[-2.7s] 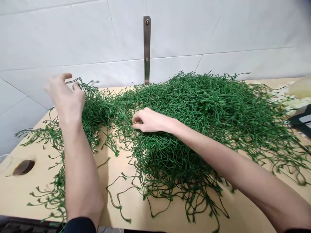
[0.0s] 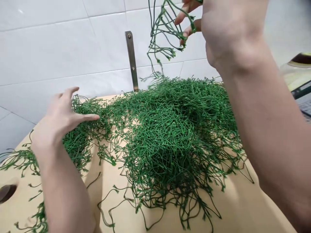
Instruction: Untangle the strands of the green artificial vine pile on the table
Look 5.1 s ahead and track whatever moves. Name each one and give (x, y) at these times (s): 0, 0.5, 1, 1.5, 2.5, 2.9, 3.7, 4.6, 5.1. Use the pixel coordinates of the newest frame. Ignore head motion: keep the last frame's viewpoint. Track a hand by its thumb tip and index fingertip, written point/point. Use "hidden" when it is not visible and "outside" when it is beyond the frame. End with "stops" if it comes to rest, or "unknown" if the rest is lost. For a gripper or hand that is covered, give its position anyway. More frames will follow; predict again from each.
green artificial vine strand: (168, 27) (166, 81) (161, 100) (166, 112) (162, 116) (162, 114) (164, 112) (160, 115) (162, 116)
left hand: (100, 113)/(78, 88) (158, 99)/(152, 86) (147, 99)/(150, 95) (163, 117)/(159, 111) (161, 116)/(156, 110) (162, 116)/(159, 112) (162, 113)/(161, 108) (161, 118)/(158, 124) (161, 115)/(158, 123)
right hand: outside (179, 82)/(181, 84) (175, 108)/(173, 111) (178, 116)/(176, 120) (168, 123)/(171, 125) (167, 117)/(165, 118) (167, 115)/(169, 110) (162, 117)/(165, 114) (170, 113)/(167, 108)

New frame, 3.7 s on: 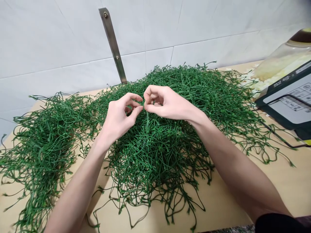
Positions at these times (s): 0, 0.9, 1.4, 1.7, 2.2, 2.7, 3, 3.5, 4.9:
green artificial vine strand: (145, 108) (143, 111) (145, 112) (143, 107) (144, 108) (143, 107) (139, 101) (139, 103) (144, 110)
left hand: (143, 109)/(142, 103) (144, 114)/(142, 121) (143, 112)/(141, 120) (143, 109)/(141, 113) (144, 111)/(142, 112) (144, 110)/(136, 119) (141, 105)/(138, 112) (139, 106)/(135, 100) (145, 116)/(145, 111)
right hand: (148, 111)/(149, 105) (145, 114)/(147, 109) (153, 108)/(149, 103) (149, 108)/(147, 103) (150, 108)/(144, 104) (148, 108)/(140, 106) (155, 105)/(142, 98) (147, 107)/(143, 100) (149, 114)/(144, 105)

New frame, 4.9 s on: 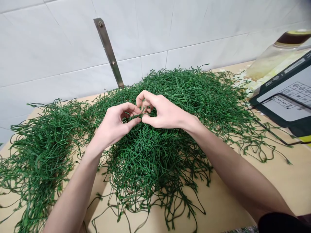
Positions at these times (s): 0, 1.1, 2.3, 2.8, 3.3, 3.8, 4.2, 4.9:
green artificial vine strand: (140, 115) (137, 108) (135, 106) (135, 106) (139, 112) (140, 111) (133, 108) (136, 109)
left hand: (141, 120)/(141, 116) (135, 112)/(136, 113) (133, 111)/(134, 114) (137, 112)/(135, 108) (134, 116)/(140, 112) (132, 114)/(138, 114) (131, 111)/(132, 109) (134, 112)/(136, 114)
right hand: (144, 118)/(139, 110) (141, 113)/(136, 102) (151, 109)/(138, 100) (143, 112)/(136, 101) (145, 114)/(135, 108) (146, 115)/(129, 107) (139, 116)/(132, 98) (146, 111)/(130, 104)

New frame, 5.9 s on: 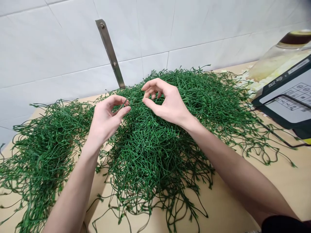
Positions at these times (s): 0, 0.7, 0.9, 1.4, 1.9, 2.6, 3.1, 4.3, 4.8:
green artificial vine strand: (135, 102) (138, 108) (138, 109) (136, 113) (136, 113) (136, 112) (137, 114) (135, 108) (135, 110)
left hand: (132, 108)/(128, 105) (138, 113)/(137, 112) (140, 116)/(137, 114) (137, 118)/(133, 116) (138, 121)/(137, 121) (137, 117)/(136, 115) (134, 118)/(140, 116) (138, 116)/(134, 112) (139, 118)/(136, 112)
right hand: (146, 101)/(143, 93) (145, 113)/(143, 107) (144, 114)/(143, 110) (145, 116)/(143, 110) (143, 121)/(140, 113) (146, 115)/(142, 109) (146, 117)/(140, 115) (144, 111)/(140, 110) (141, 113)/(136, 109)

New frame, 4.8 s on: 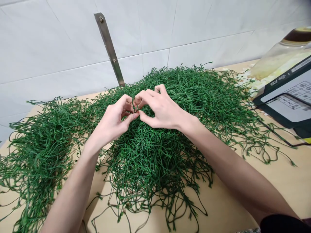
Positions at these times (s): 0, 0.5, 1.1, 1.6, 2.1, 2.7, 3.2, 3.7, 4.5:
green artificial vine strand: (135, 107) (130, 106) (126, 104) (130, 104) (132, 108) (136, 109) (141, 112) (139, 116) (141, 105)
left hand: (139, 116)/(135, 109) (140, 113)/(134, 106) (135, 111)/(127, 105) (136, 113)/(126, 106) (135, 115)/(132, 112) (136, 115)/(136, 114) (138, 117)/(138, 117) (136, 117)/(135, 122) (139, 116)/(139, 108)
right hand: (141, 111)/(135, 106) (141, 109)/(131, 107) (154, 105)/(139, 105) (144, 106)/(138, 107) (139, 114)/(133, 108) (143, 114)/(132, 101) (144, 117)/(133, 106) (145, 114)/(136, 105) (149, 114)/(137, 105)

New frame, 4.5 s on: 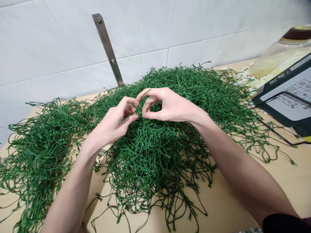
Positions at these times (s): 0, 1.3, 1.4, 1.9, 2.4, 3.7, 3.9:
green artificial vine strand: (139, 106) (137, 109) (138, 110) (142, 109) (145, 112) stops
left hand: (138, 116)/(137, 108) (137, 117)/(135, 115) (136, 118)/(137, 116) (140, 118)/(142, 113) (141, 121)/(138, 115) (139, 119)/(136, 115) (139, 119)/(135, 116)
right hand: (147, 115)/(136, 105) (143, 115)/(137, 102) (143, 116)/(138, 104) (143, 117)/(139, 107) (143, 120)/(138, 112) (147, 118)/(137, 113) (148, 118)/(137, 114)

